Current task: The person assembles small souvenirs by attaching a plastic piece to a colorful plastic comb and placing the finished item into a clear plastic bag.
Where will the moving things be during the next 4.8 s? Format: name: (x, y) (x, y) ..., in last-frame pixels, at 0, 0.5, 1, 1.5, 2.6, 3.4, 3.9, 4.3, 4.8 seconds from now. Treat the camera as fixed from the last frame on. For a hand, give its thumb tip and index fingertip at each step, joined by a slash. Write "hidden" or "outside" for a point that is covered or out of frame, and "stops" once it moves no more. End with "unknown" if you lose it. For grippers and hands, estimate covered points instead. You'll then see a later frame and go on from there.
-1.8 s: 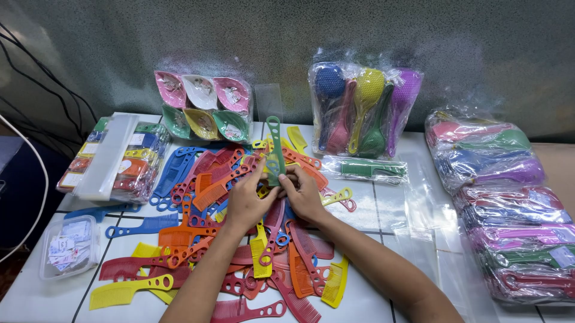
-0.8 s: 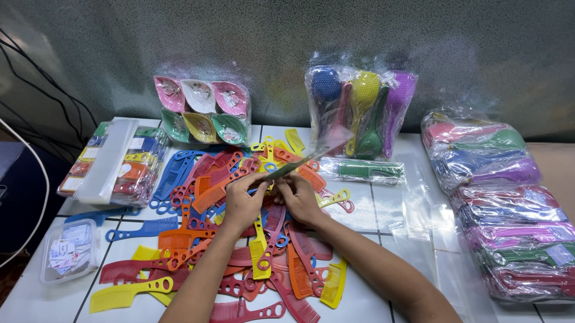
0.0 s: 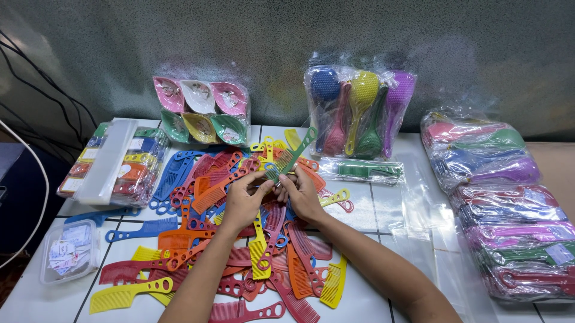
right hand: (281, 176)/(277, 169) (280, 177)/(277, 174) (280, 177)/(277, 177) (280, 177)/(277, 178) (281, 176)/(279, 171) (279, 179)/(279, 171) (282, 177)/(282, 171) (286, 169)/(289, 167) (282, 171)/(284, 169)

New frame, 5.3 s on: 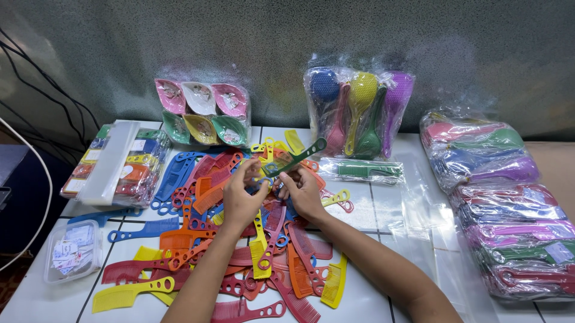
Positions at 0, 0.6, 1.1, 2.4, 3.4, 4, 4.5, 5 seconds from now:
green comb in clear plastic sleeve: (292, 160) (286, 160) (291, 158) (377, 167) (376, 166) (366, 172) stops
left hand: (264, 184)/(258, 162) (261, 175)/(267, 166) (269, 179)/(269, 165) (279, 187)/(273, 167) (281, 189)/(278, 173) (274, 183)/(275, 175) (262, 168)/(260, 165) (261, 171)/(257, 168)
right hand: (281, 173)/(280, 172) (276, 179)/(275, 180) (277, 191)/(266, 171) (351, 175)/(348, 160) (350, 173)/(346, 155) outside/(547, 308) (463, 312)/(529, 273) (428, 250)/(450, 223)

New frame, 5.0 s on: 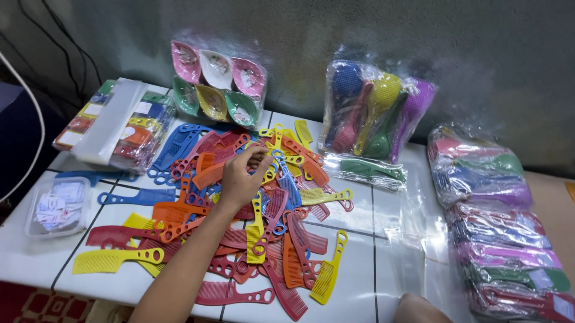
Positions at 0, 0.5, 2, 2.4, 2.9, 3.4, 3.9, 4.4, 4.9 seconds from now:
green plastic comb: hidden hidden (239, 145) (239, 145) (238, 140) (238, 134) (237, 126) (283, 152) (287, 153)
left hand: (271, 158)/(267, 153) (261, 153)/(254, 150) (229, 150)/(228, 154) (228, 152)/(224, 149) (233, 149)/(231, 147) (224, 152)/(223, 150) (232, 133)/(227, 124) (285, 158)/(281, 148) (274, 153)/(279, 145)
right hand: (425, 262)/(452, 238) (489, 296)/(527, 253) (300, 156)/(301, 145) (302, 160)/(302, 156) (292, 167)/(296, 166) (297, 167)/(298, 163) (298, 166)/(298, 162) (307, 159)/(304, 153) (302, 161)/(298, 157)

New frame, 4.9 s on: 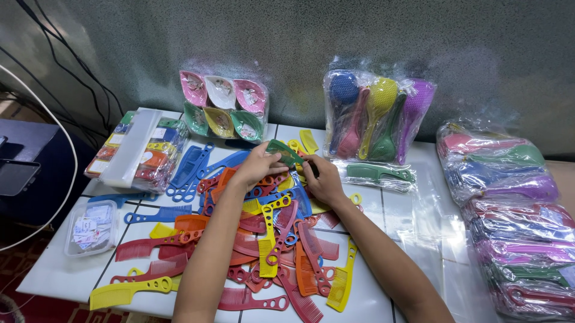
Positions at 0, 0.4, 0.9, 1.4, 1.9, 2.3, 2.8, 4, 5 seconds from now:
green plastic comb: (290, 155) (290, 160) (291, 161) (280, 152) (275, 151) (271, 150) (272, 153) (274, 149) (283, 152)
left hand: (278, 156)/(283, 148) (275, 162)/(281, 152) (285, 167)/(284, 155) (280, 159)/(277, 149) (280, 158)/(275, 149) (275, 153)/(271, 145) (277, 155)/(270, 148) (284, 160)/(281, 156) (285, 167)/(286, 160)
right hand: (305, 161)/(301, 158) (307, 163)/(301, 158) (308, 166)/(300, 158) (299, 164)/(297, 164) (291, 169)/(295, 168) (306, 160)/(303, 153) (289, 175)/(285, 171) (289, 171)/(291, 169) (291, 170)/(291, 169)

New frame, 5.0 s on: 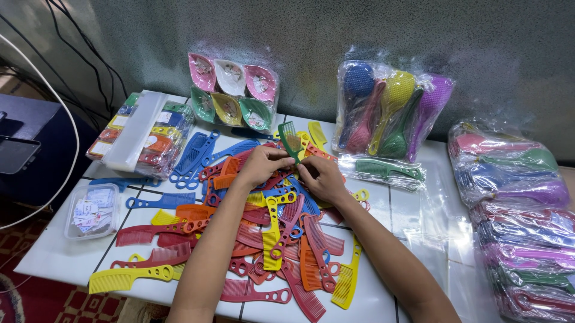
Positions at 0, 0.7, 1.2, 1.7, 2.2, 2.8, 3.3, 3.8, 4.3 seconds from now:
green plastic comb: (291, 145) (293, 146) (287, 143) (286, 143) (291, 145) (287, 147) (294, 148) (302, 152) (305, 159)
right hand: (298, 164)/(298, 163) (298, 164)/(297, 168) (298, 166)/(299, 167) (298, 167)/(300, 169) (297, 167)/(298, 168) (298, 166)/(299, 164) (314, 152)/(316, 148) (321, 148)/(330, 139) (315, 149)/(317, 149)

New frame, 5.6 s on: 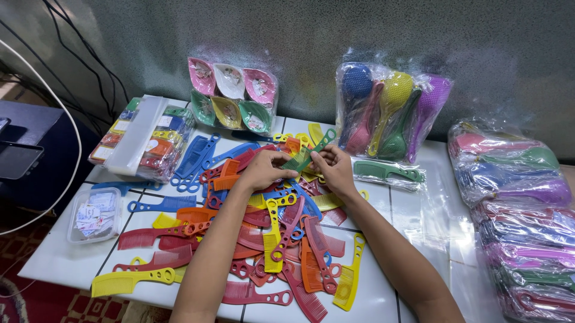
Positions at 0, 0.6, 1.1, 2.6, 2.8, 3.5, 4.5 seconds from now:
left hand: (293, 173)/(293, 162) (295, 174)/(294, 163) (299, 175)/(297, 164) (297, 184)/(297, 167) stops
right hand: (313, 153)/(315, 149) (305, 159)/(313, 149) (301, 165)/(309, 151) (296, 172)/(308, 154) (309, 160)/(308, 158) (293, 175)/(308, 158) (314, 157)/(308, 156)

